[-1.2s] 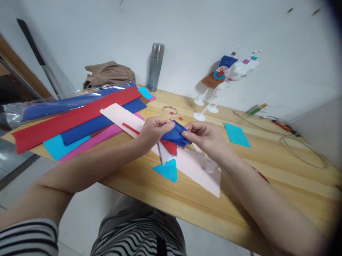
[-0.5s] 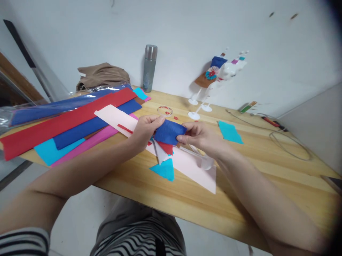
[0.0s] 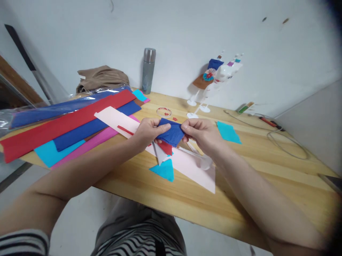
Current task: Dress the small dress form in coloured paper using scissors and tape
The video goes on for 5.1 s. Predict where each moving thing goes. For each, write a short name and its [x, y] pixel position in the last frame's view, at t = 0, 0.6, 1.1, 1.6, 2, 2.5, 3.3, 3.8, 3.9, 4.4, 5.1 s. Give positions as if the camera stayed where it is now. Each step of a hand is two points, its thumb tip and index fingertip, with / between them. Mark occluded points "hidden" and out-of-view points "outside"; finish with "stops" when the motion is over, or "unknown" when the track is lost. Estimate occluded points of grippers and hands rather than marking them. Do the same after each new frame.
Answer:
small dark blue crepe paper piece: [171, 133] [171, 130] [172, 127] [175, 127] [173, 123] [172, 122] [173, 125] [177, 123] [177, 124] [177, 128] [173, 132]
left hand: [174, 125]/[170, 131] [178, 128]/[168, 137] [171, 124]/[167, 133] [172, 121]/[167, 132] [167, 119]/[164, 131] [169, 121]/[166, 133] [174, 126]/[169, 134] [177, 130]/[179, 115] [179, 140]/[180, 120] [178, 131]/[175, 126] [178, 129]/[171, 133]
right hand: [177, 125]/[183, 135] [175, 127]/[180, 134] [176, 125]/[184, 133] [176, 129]/[185, 135] [184, 125]/[182, 115] [177, 129]/[180, 133] [174, 126]/[184, 132] [181, 120]/[187, 129] [184, 119]/[189, 129] [175, 128]/[178, 125] [175, 127]/[181, 133]

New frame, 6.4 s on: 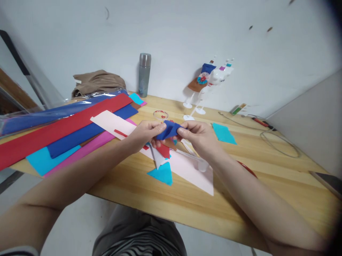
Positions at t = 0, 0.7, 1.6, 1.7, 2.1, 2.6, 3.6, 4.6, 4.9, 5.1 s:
small dark blue crepe paper piece: [169, 130] [173, 130] [171, 136] [171, 142] [174, 143] [175, 138] [168, 135] [171, 126] [167, 128] [166, 128]
left hand: [171, 126]/[166, 134] [170, 129]/[162, 135] [169, 133]/[159, 136] [170, 137]/[157, 139] [171, 140]/[161, 142] [174, 142]/[169, 138] [172, 125]/[167, 132] [170, 133]/[170, 138] [176, 140]/[173, 136] [174, 140]/[172, 135]
right hand: [174, 130]/[177, 136] [171, 137]/[175, 134] [181, 122]/[181, 132] [177, 129]/[176, 134] [174, 130]/[181, 137] [177, 126]/[183, 133] [177, 135]/[175, 135] [175, 127]/[185, 127] [174, 129]/[182, 130] [172, 131]/[181, 131]

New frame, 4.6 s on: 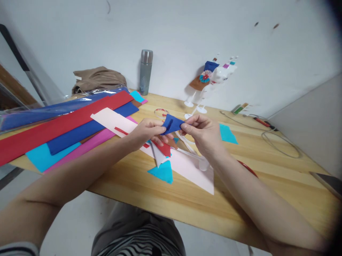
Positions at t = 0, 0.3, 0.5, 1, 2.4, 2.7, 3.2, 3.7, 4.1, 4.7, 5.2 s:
small dark blue crepe paper piece: [172, 124] [169, 126] [168, 126] [168, 125] [170, 131] [171, 132] [169, 135] [169, 135] [171, 134] [172, 130] [170, 142]
left hand: [171, 130]/[171, 136] [178, 138]/[174, 134] [176, 138]/[174, 133] [172, 132]/[170, 134] [170, 125]/[164, 138] [164, 112]/[164, 124] [167, 125]/[164, 130] [165, 129]/[159, 133] [166, 114]/[155, 129] [168, 126]/[156, 135] [173, 138]/[166, 139]
right hand: [177, 125]/[186, 125] [175, 127]/[184, 128] [173, 129]/[182, 130] [174, 129]/[182, 121] [174, 132]/[172, 132] [173, 131]/[179, 131] [168, 132]/[176, 136] [170, 132]/[178, 136] [174, 128]/[182, 135] [178, 123]/[184, 135] [171, 139]/[178, 142]

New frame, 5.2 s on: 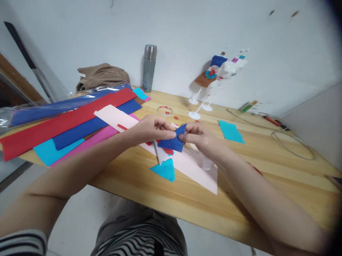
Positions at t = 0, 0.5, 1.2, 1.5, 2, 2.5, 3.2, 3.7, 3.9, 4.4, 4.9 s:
small dark blue crepe paper piece: [173, 140] [176, 129] [176, 135] [172, 130] [167, 121] [167, 138] [164, 161] [159, 155] stops
small dress form with multicoloured paper skirt: [182, 149] [182, 149] [182, 149] [182, 149] [182, 149] [175, 137] [171, 136] [166, 136] [166, 135] stops
left hand: [176, 135]/[169, 136] [176, 130]/[168, 135] [167, 124]/[160, 131] [162, 120]/[155, 126] [157, 113]/[149, 118] [165, 132]/[157, 135] [166, 141]/[152, 151] [159, 147]/[160, 153] [159, 146]/[157, 154] [157, 145]/[155, 153] [157, 144]/[152, 151]
right hand: [174, 137]/[181, 140] [172, 136]/[179, 136] [171, 140]/[178, 142] [176, 144]/[186, 142] [174, 136]/[176, 141] [170, 134]/[172, 139] [168, 128]/[173, 133] [166, 139]/[164, 141] [165, 137]/[164, 143] [164, 136]/[167, 141] [164, 135]/[167, 138]

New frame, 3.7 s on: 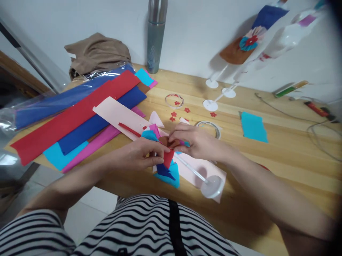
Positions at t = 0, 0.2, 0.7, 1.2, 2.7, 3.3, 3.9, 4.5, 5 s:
small dark blue crepe paper piece: [165, 170] [163, 169] [163, 168] [163, 167] [168, 152] [167, 152] [166, 151] [166, 150] [170, 153]
left hand: [165, 161]/[165, 167] [164, 161]/[162, 167] [162, 157]/[160, 164] [162, 155]/[157, 163] [160, 142]/[157, 149] [173, 141]/[156, 147] [164, 135]/[156, 147] [153, 140]/[159, 136] [160, 152]/[164, 157]

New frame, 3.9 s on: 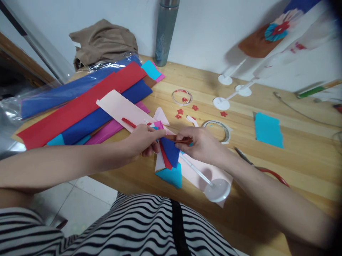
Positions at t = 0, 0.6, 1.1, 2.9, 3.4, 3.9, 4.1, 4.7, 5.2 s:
left hand: [168, 133]/[159, 146] [156, 138]/[164, 134] [163, 151]/[168, 156] [164, 154]/[172, 149] [165, 154]/[173, 148] [164, 154]/[173, 149] [164, 154]/[173, 147] stops

